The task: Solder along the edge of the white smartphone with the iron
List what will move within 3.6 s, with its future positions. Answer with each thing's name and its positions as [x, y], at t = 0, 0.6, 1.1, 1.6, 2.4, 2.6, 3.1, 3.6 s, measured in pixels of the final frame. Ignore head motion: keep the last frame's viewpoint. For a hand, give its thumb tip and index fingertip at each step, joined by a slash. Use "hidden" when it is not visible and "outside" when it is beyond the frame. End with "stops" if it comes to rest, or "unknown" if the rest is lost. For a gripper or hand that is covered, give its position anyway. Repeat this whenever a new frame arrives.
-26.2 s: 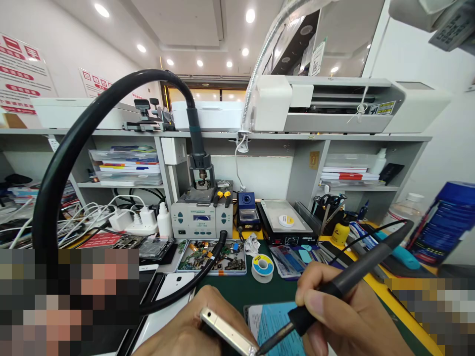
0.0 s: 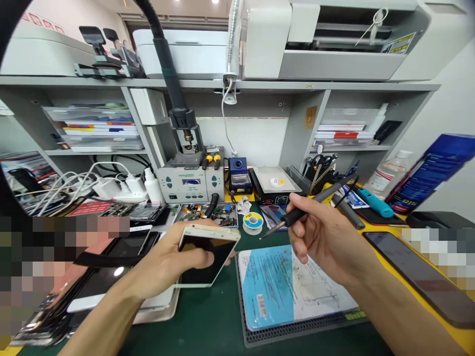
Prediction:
white smartphone: [208, 255] [196, 244] [198, 245] [197, 246] [195, 248] [200, 248] [201, 246] [197, 241]
black soldering iron: [306, 208] [272, 237] [272, 238] [270, 239] [281, 224] [290, 217] [320, 214] [317, 223]
left hand: [214, 259]/[229, 245] [211, 233]/[217, 229] [211, 237]/[216, 228] [210, 237]/[215, 228] [211, 239]/[218, 234] [213, 239]/[223, 227] [216, 233]/[216, 228] [194, 236]/[199, 223]
right hand: [290, 193]/[290, 212] [235, 249]/[250, 274] [229, 255]/[245, 276] [228, 257]/[247, 278] [249, 225]/[270, 251] [267, 217]/[276, 235] [302, 219]/[309, 227] [297, 231]/[307, 240]

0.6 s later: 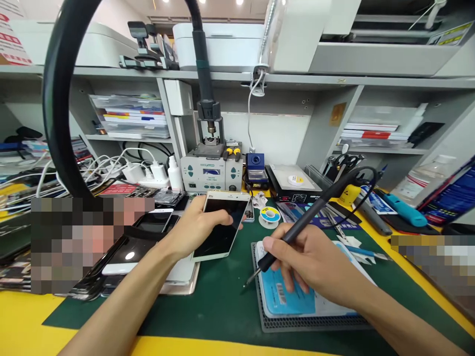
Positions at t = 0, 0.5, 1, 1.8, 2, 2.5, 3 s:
black soldering iron: [298, 226] [297, 227] [294, 228] [309, 213] [321, 207] [350, 210] [345, 219]
left hand: [235, 218]/[241, 214] [234, 221]/[240, 213] [234, 221]/[239, 213] [236, 223]/[242, 219] [237, 223]/[247, 213] [240, 217]/[238, 214] [217, 220]/[221, 209]
right hand: [260, 234]/[272, 261] [251, 240]/[266, 263] [250, 243]/[268, 265] [275, 212]/[294, 240] [295, 205]/[303, 225] [329, 213]/[335, 222] [322, 225]/[332, 235]

